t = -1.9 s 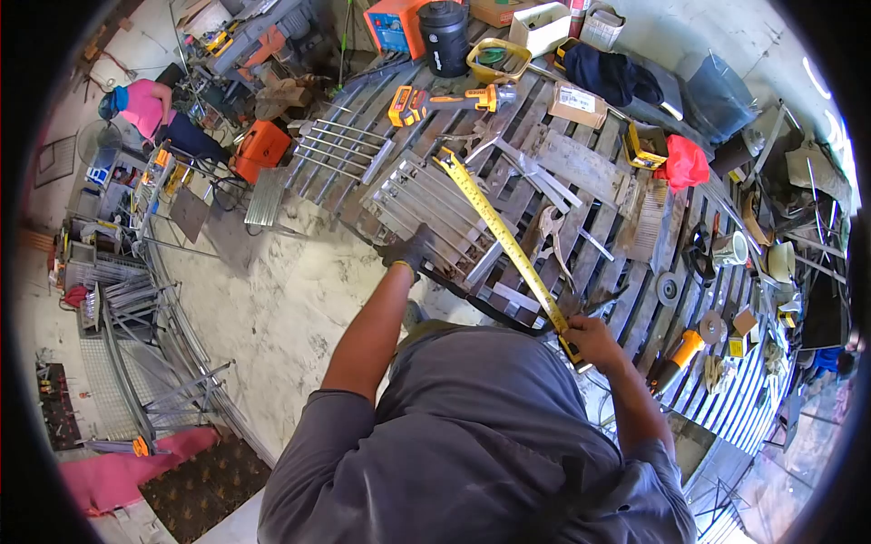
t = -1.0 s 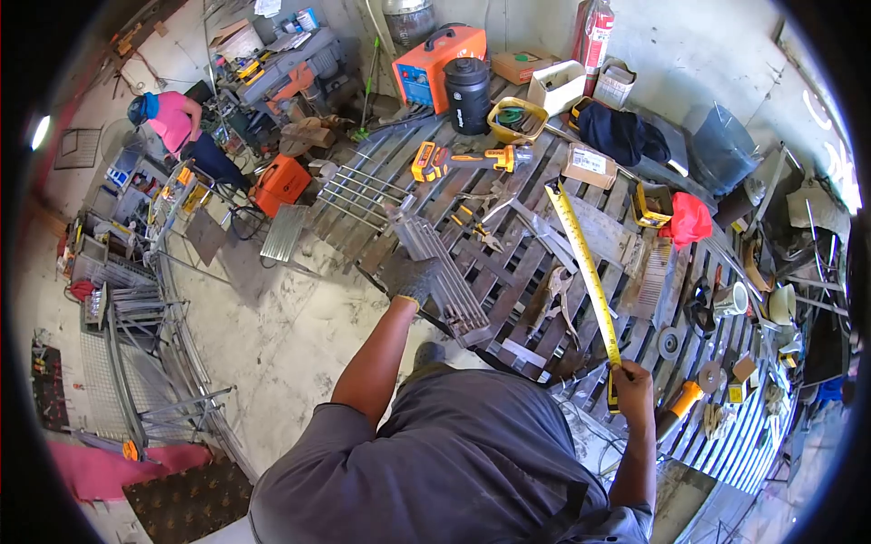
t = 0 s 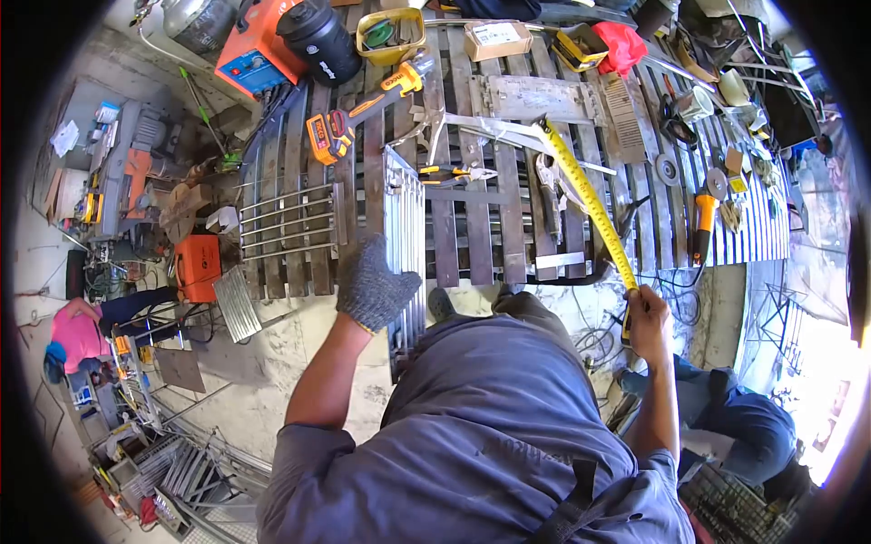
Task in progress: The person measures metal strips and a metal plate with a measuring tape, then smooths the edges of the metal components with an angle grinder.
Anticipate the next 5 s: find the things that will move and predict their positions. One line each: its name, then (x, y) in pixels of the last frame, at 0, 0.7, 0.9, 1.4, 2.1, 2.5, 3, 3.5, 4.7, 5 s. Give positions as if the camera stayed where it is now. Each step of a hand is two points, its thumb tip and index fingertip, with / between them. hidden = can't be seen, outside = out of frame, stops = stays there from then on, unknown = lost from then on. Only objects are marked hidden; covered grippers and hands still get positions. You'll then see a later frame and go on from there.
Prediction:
yellow and black tape measure: (630, 324) (615, 318) (583, 359) (493, 426) (489, 421) (496, 415) (499, 412) (500, 403) stops
rectangular metal plate with weld marks: (403, 258) (436, 259) (432, 265) (446, 259) (453, 261) (458, 257) (454, 253) stops
steel rod grate: (410, 256) (440, 262) (434, 269) (448, 263) (455, 265) (460, 262) (456, 260) stops
left hand: (413, 276)/(391, 253) (409, 272)/(412, 254) (409, 278)/(412, 259) (437, 274)/(464, 237) (446, 274)/(479, 246) (446, 274)/(476, 249) (439, 267)/(476, 244) stops
right hand: (634, 293)/(631, 304) (622, 290)/(616, 295) (598, 331)/(596, 338) (515, 401)/(514, 408) (508, 395)/(505, 408) (507, 395)/(506, 409) (509, 393)/(509, 406) (510, 383)/(510, 398) stops

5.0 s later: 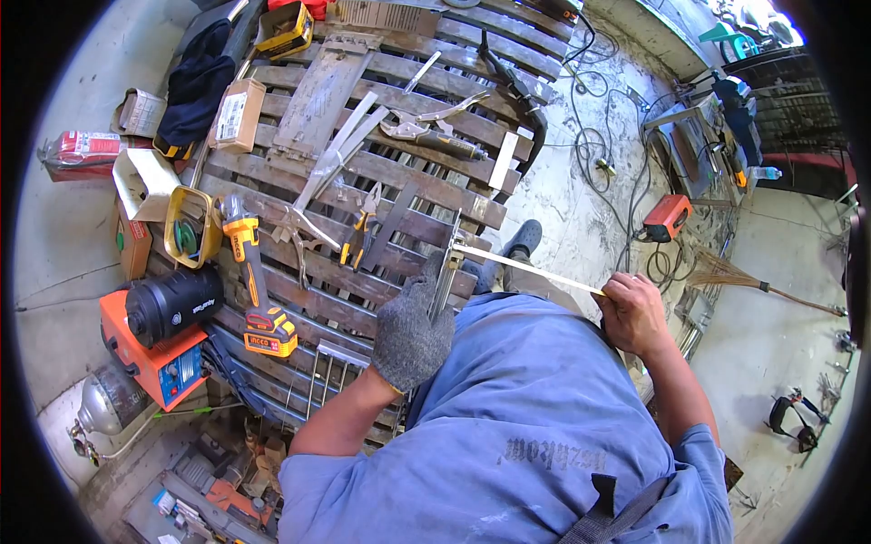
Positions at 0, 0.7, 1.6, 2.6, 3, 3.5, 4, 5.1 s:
left hand: (445, 313)/(438, 265) (447, 313)/(438, 268) (445, 314)/(434, 278) (443, 311)/(436, 287) (444, 313)/(437, 275) stops
right hand: (600, 298)/(610, 304) (595, 297)/(606, 303) (587, 280)/(607, 298) (586, 279)/(605, 290) (587, 280)/(606, 290) stops

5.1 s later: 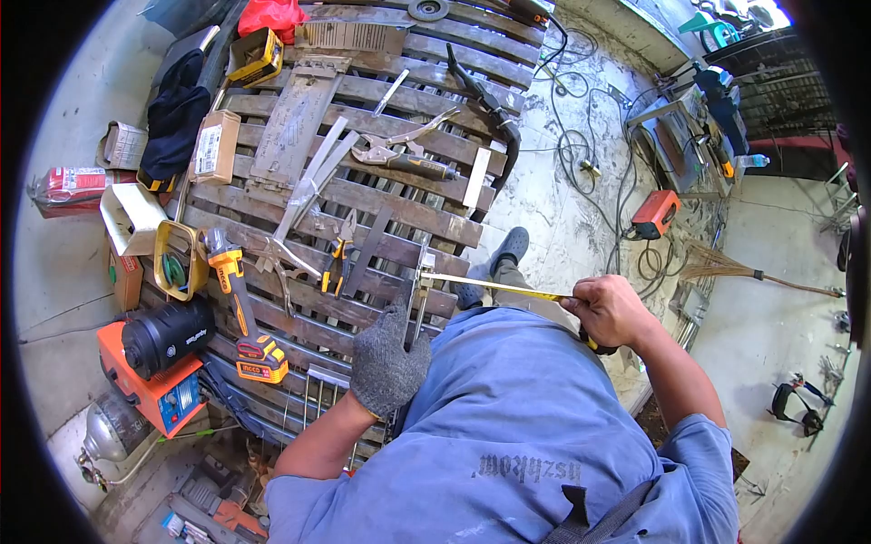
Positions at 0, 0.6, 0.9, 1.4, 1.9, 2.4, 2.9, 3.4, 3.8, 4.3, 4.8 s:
yellow and black tape measure: (596, 339) (598, 342) (598, 341) (620, 335) (645, 288) (660, 230) (647, 204) (639, 204) (646, 224) (635, 235) (626, 251)
rectangular metal plate with weld marks: (410, 318) (410, 319) (409, 319) (403, 319) (388, 324) (415, 294) (417, 301) stops
steel rod grate: (418, 318) (418, 319) (418, 319) (408, 318) (389, 323) (415, 291) (415, 300) stops
short flat metal strip: (476, 178) (476, 178) (476, 178) (476, 178) (476, 178) (476, 178) (476, 178) (480, 169) (508, 254) (490, 333) (408, 393)
left hand: (422, 338)/(415, 304) (419, 338)/(415, 302) (421, 339)/(413, 301) (406, 362)/(386, 340) (363, 338)/(348, 315) (379, 292)/(365, 278) (472, 251)/(464, 244) (484, 174)/(478, 171) (504, 257)/(500, 247) (488, 340)/(488, 331) (413, 388)/(412, 383)
right hand: (565, 304)/(588, 311) (566, 307)/(590, 313) (566, 306)/(589, 313) (592, 293)/(597, 314) (623, 243)/(631, 267) (627, 191)/(640, 213) (613, 171)/(626, 191) (625, 184)/(629, 198) (619, 202)/(623, 212) (592, 212)/(608, 218) (596, 229)/(605, 244)

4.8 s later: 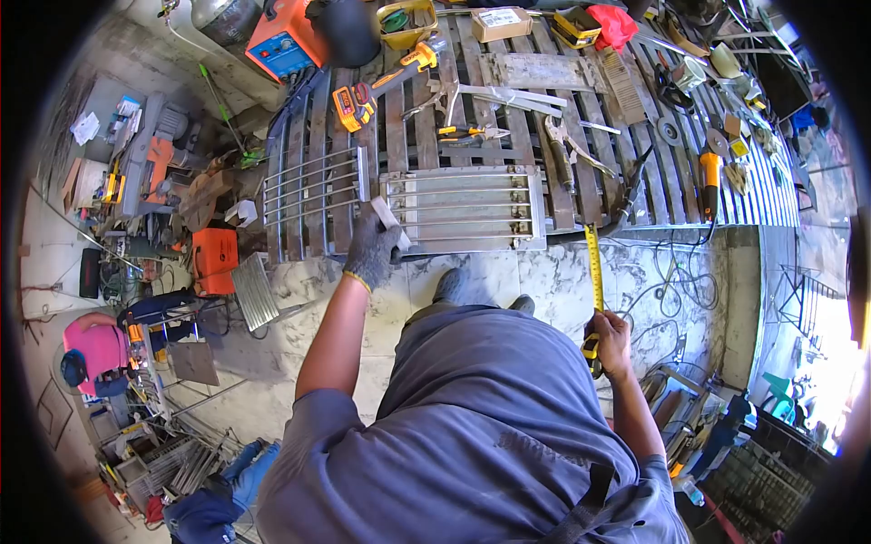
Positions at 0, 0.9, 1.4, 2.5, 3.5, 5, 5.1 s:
yellow and black tape measure: (593, 351) (548, 354) (540, 294) (543, 286) (587, 177) (588, 162) (588, 162)
rectangular metal plate with weld marks: (461, 209) (461, 209) (461, 209) (471, 191) (470, 200) (475, 196) (468, 195)
steel rod grate: (461, 208) (470, 206) (462, 205) (466, 193) (468, 120) stops
short flat metal strip: (389, 222) (413, 145) stops
flat shiny metal strip: hidden hidden hidden hidden (418, 179) (422, 178) (423, 196)
left hand: (397, 223)/(398, 223) (474, 220)/(478, 180) (494, 241)/(494, 202) (508, 219)/(504, 176) (429, 190)/(411, 193) (424, 188)/(415, 192) (411, 189)/(405, 193)
right hand: (596, 313)/(588, 330) (553, 303)/(564, 303) (542, 251)/(541, 259) (545, 247)/(543, 250) (596, 136)/(597, 139) (620, 173)/(644, 167) (567, 163)/(574, 158)

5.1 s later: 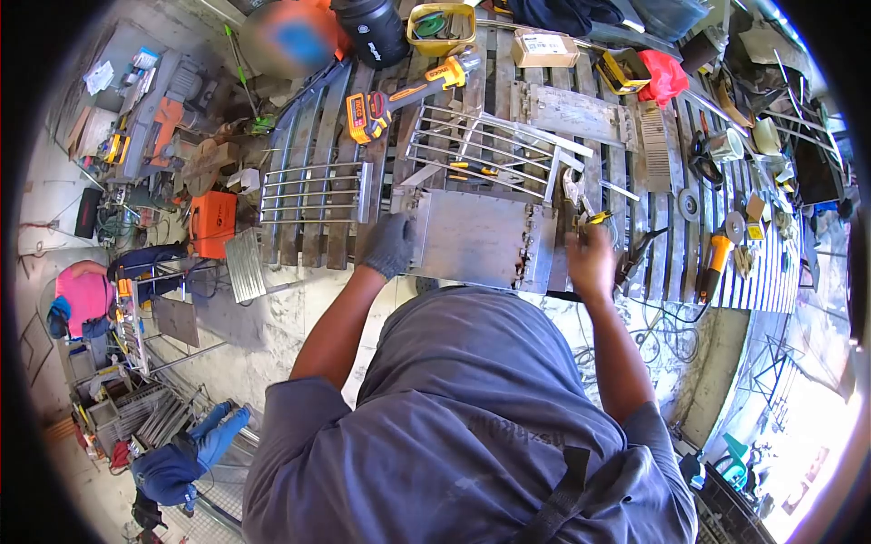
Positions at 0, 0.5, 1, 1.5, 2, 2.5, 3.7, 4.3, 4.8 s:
yellow-handled pliers: (482, 171) (469, 166) (475, 192) (505, 203) (585, 252) (466, 236) (457, 235) stops
left hand: (410, 223)/(404, 224) (371, 283)/(365, 275) (357, 292)/(352, 285) (383, 247)/(380, 237) (402, 234)/(390, 224) (405, 221)/(408, 203) (402, 227)/(402, 201) stops
right hand: (574, 236)/(583, 230) (464, 163)/(466, 169) (489, 191)/(500, 203) (494, 188)/(500, 207) (556, 268)/(556, 272) (482, 253)/(477, 247) (466, 259)/(481, 255) (464, 255)/(481, 250) (449, 244)/(478, 242)

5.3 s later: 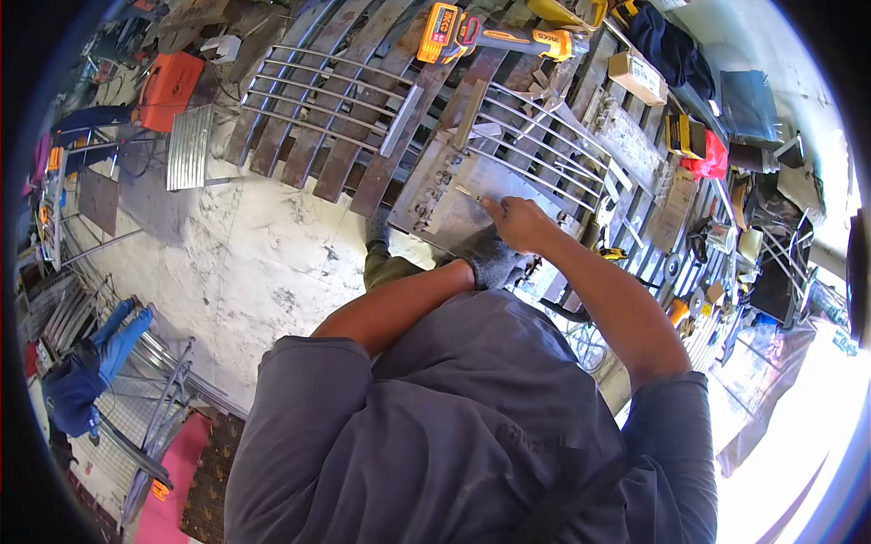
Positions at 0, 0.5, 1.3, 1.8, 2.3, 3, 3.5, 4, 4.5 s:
yellow-handled pliers: (486, 203) (483, 199) (486, 199) (482, 197) (487, 197) (595, 281) (553, 335) (619, 369) (675, 352)
flat shiny metal strip: (448, 194) (448, 194) (448, 194) (448, 194) (449, 192) (570, 237) (550, 293) (626, 339) (685, 319)
left hand: (522, 268)/(529, 254) (528, 266)/(540, 240) (525, 273)/(538, 242) (525, 272)/(540, 240) (526, 271)/(544, 242) (455, 232)/(469, 212) (507, 162)/(528, 125) (665, 513)/(694, 506) (688, 524)/(709, 519)
right hand: (487, 199)/(506, 219) (471, 201)/(498, 212) (487, 198)/(510, 217) (489, 201)/(474, 192) (485, 200)/(506, 212) (601, 272)/(591, 305) (559, 335)/(534, 354) (611, 371)/(600, 386) (667, 355)/(668, 358)

